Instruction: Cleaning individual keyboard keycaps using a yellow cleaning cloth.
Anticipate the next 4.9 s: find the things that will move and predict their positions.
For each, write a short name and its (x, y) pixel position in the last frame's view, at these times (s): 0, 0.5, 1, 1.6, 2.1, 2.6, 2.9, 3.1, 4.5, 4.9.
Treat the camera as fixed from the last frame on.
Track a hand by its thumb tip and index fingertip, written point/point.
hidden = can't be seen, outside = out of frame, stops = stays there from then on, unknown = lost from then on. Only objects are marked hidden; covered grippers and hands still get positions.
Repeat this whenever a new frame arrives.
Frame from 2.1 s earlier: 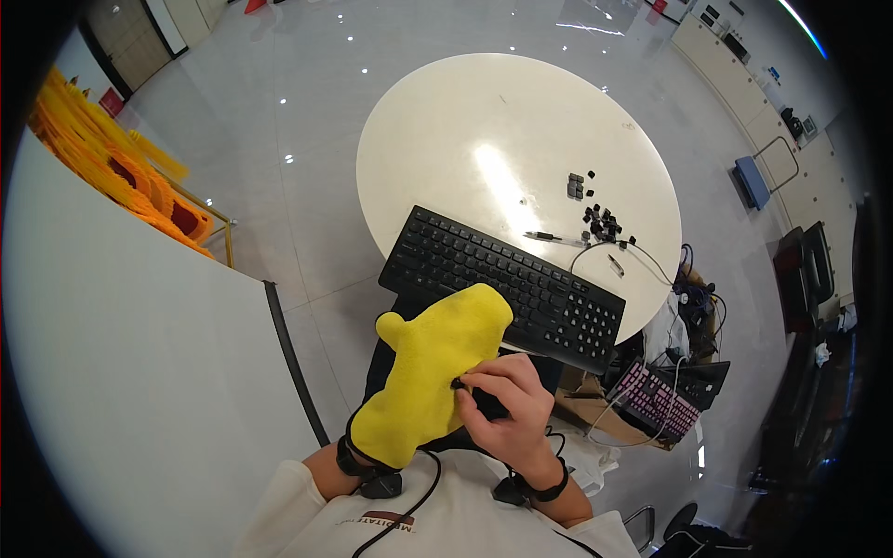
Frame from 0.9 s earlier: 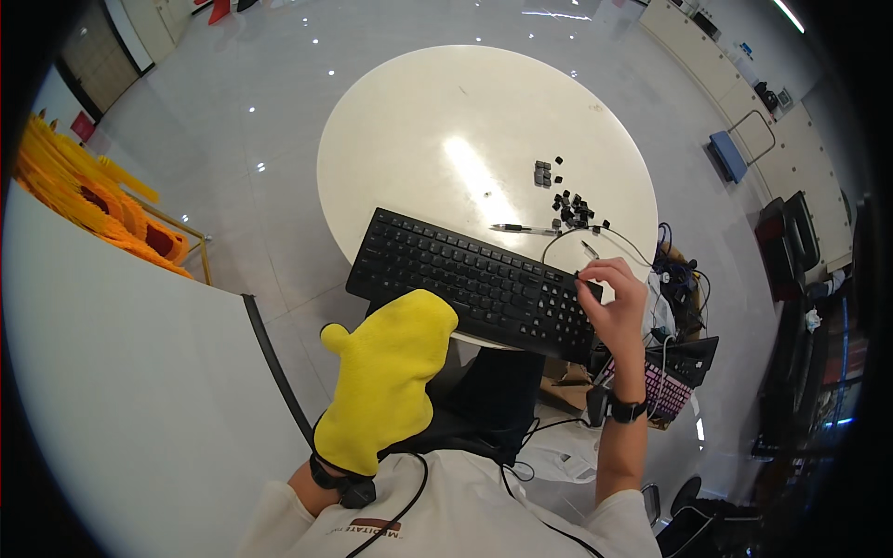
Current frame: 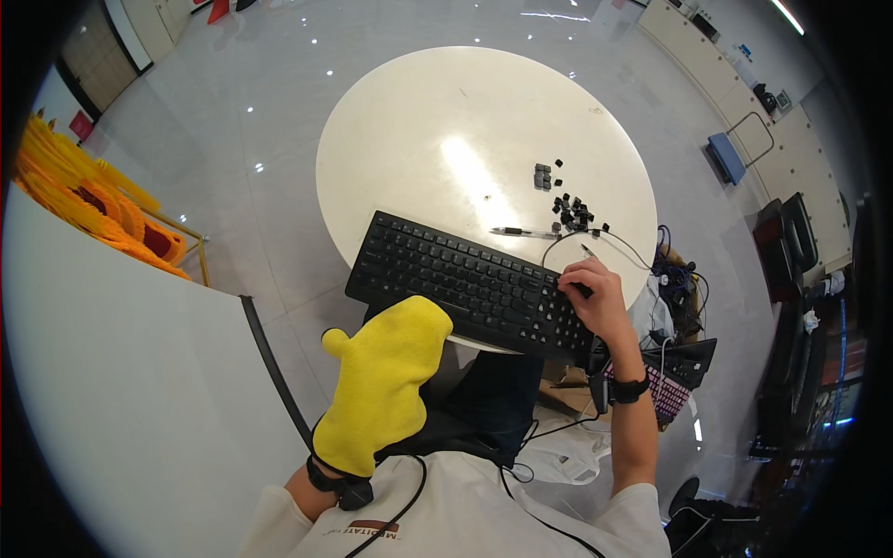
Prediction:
yellow cleaning cloth: (382, 382) (382, 383) (384, 383) (385, 381) (391, 382) (379, 390) (374, 388) (362, 389) (355, 385) (374, 372)
long black keycap: (539, 180) (539, 180) (539, 180) (539, 180) (539, 180) (539, 180) (539, 180) (539, 180) (523, 205) (454, 357)
left hand: (414, 375)/(444, 339) (414, 378)/(445, 342) (416, 378)/(445, 341) (417, 378)/(446, 342) (422, 380)/(450, 346) (412, 386)/(437, 353) (407, 385)/(429, 354) (394, 390)/(413, 359) (391, 381)/(405, 353) (420, 358)/(441, 325)
right hand: (563, 288)/(563, 281) (566, 290)/(564, 283) (562, 292)/(564, 282) (561, 293)/(562, 283) (562, 289)/(557, 283) (567, 268)/(567, 263) (570, 218)/(571, 209) (553, 201)/(551, 187) (530, 221)/(524, 203) (475, 368)/(455, 331)

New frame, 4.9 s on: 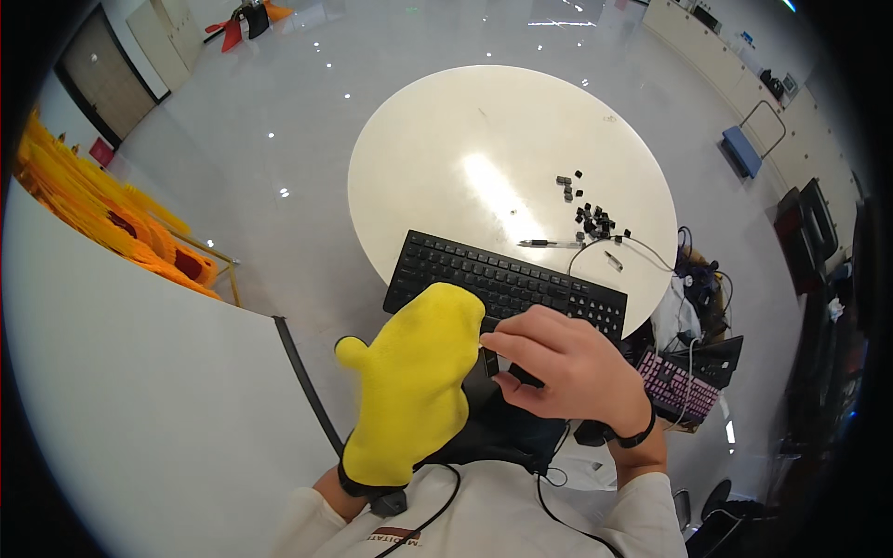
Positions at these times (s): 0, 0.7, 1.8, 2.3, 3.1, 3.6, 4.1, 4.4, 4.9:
yellow cleaning cloth: (416, 379) (439, 390) (444, 387) (443, 385) (436, 380) (428, 367) (442, 372) (438, 372) (429, 367)
long black keycap: (491, 361) (480, 389) (474, 396) (469, 402) (469, 377) (449, 436) (478, 372) (469, 391) (458, 408)
left hand: (459, 366)/(478, 334) (474, 374)/(466, 326) (506, 398)/(489, 326) (491, 389)/(493, 330) (486, 387)/(481, 347) (460, 364)/(454, 338) (484, 375)/(480, 347) (469, 373)/(464, 324) (467, 386)/(465, 336)
right hand: (510, 373)/(491, 338) (480, 428)/(466, 388) (473, 409)/(477, 391) (464, 414)/(471, 397) (467, 390)/(473, 374) (440, 441)/(442, 421) (471, 385)/(481, 368) (467, 403)/(470, 385) (448, 423)/(454, 406)

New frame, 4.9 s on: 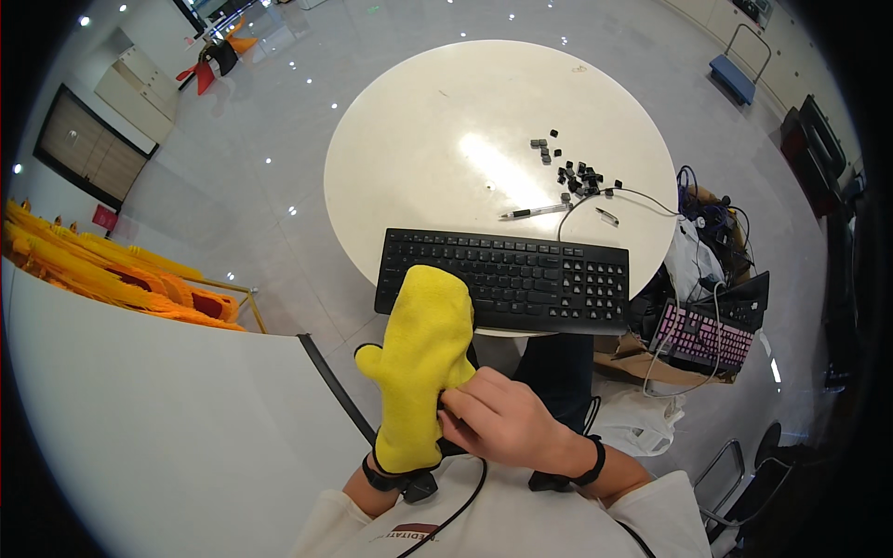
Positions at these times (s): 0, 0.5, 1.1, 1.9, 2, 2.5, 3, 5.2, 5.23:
yellow cleaning cloth: (417, 363) (431, 386) (428, 375) (424, 367) (418, 368) (415, 367) (434, 377) (423, 379) (423, 379)
long black keycap: (441, 402) (458, 378) (439, 426) (429, 415) (430, 398) (433, 413) (454, 403) (442, 380) (442, 379)
left hand: (460, 376)/(448, 325) (479, 386)/(471, 334) (462, 381)/(452, 329) (446, 372)/(439, 327) (438, 368)/(434, 326) (450, 368)/(426, 321) (477, 383)/(463, 337) stops
right hand: (446, 416)/(444, 399) (465, 395)/(465, 375) (445, 433)/(441, 417) (436, 424)/(435, 406) (436, 405)/(438, 390) (446, 427)/(441, 411) (451, 417)/(453, 399) (449, 398)/(448, 379) (448, 398)/(448, 378)

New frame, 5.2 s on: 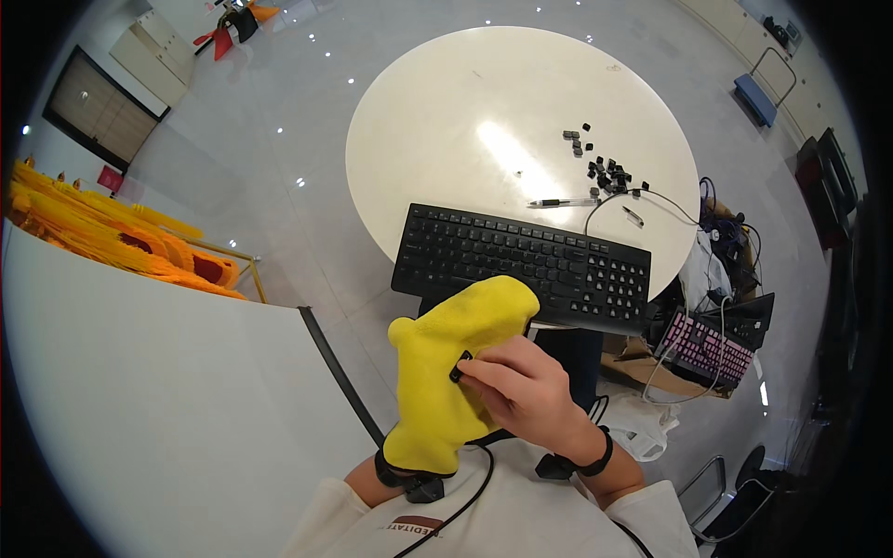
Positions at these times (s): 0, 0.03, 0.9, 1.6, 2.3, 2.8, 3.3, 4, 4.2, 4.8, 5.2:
yellow cleaning cloth: (444, 364) (443, 364) (441, 368) (443, 370) (346, 190) (383, 170) stops
long black keycap: (460, 367) (460, 366) (475, 348) (479, 362) (559, 365) (586, 349) (607, 311) (593, 348) (586, 352) (583, 361) (612, 312)
left hand: (498, 371)/(489, 321) (498, 371)/(488, 320) (509, 369)/(494, 298) (496, 372)/(504, 304) (352, 190)/(352, 166) (329, 206)/(334, 190) (453, 250)/(453, 241) (588, 337)/(594, 343) (581, 340)/(586, 346) (580, 347)/(585, 357) (534, 276)/(532, 271)
right hand: (465, 386)/(468, 366) (464, 386)/(467, 365) (481, 370)/(489, 353) (484, 378)/(483, 363) (563, 379)/(567, 366) (588, 358)/(592, 348) (611, 316)/(613, 308) (591, 360)/(597, 344) (586, 370)/(598, 339) (583, 377)/(592, 357) (603, 332)/(617, 309)

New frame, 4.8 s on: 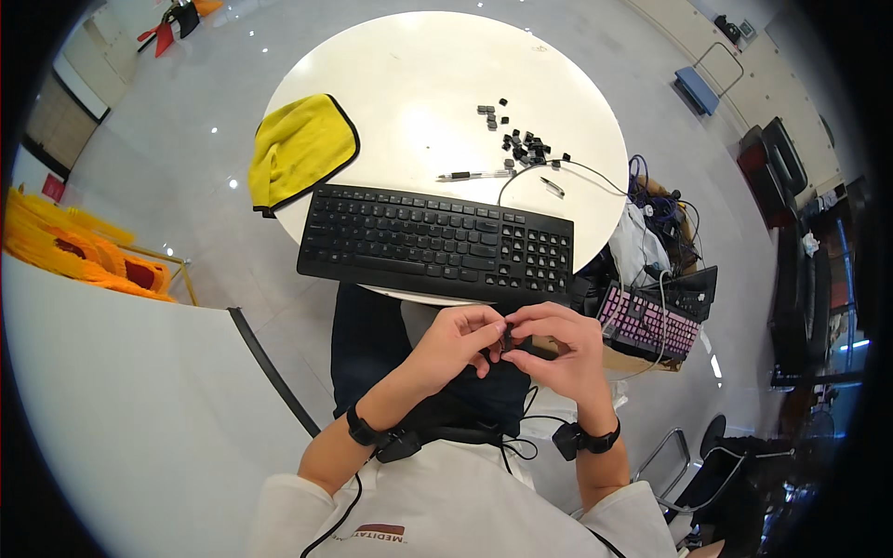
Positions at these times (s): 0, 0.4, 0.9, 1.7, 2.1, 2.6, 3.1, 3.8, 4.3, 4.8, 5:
long black keycap: (507, 339) (535, 285) (522, 260) (522, 258) (521, 257) (522, 255) (523, 254) (527, 254) (524, 253) (522, 254) (516, 252)
left hand: (502, 324)/(510, 335) (443, 250)/(440, 244) (435, 247)/(429, 218) (432, 245)/(426, 215) stops
right hand: (508, 355)/(515, 333) (527, 307)/(540, 282) (520, 279)/(528, 256) (523, 277)/(527, 256) (521, 276)/(525, 255) (520, 274)/(525, 251) (521, 272)/(525, 252) (525, 273)/(529, 257) (527, 270)/(523, 248) (527, 270)/(520, 254) (521, 266)/(516, 253)

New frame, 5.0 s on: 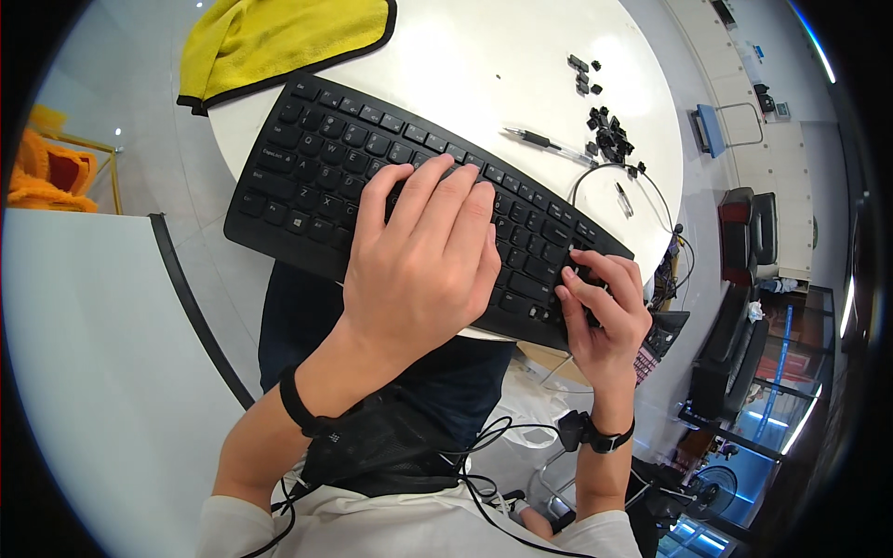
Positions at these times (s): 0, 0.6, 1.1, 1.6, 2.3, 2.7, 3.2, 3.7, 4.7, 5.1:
yellow cleaning cloth: (279, 38) (279, 38) (279, 38) (279, 38) (250, 40) (132, 131) (204, 337) (334, 348) (295, 405) (269, 500)
left hand: (475, 227)/(481, 191) (470, 223)/(479, 185) (465, 217)/(474, 185) (377, 189)/(390, 160) (167, 69)/(172, 83) unknown
right hand: (562, 286)/(567, 271) (559, 284)/(568, 277) (542, 296)/(580, 272) (517, 285)/(553, 263) (524, 277)/(549, 276) (317, 409)/(326, 343) (272, 425)/(258, 379) (213, 508)/(190, 476) (366, 395)/(364, 296) (448, 533)/(442, 501)

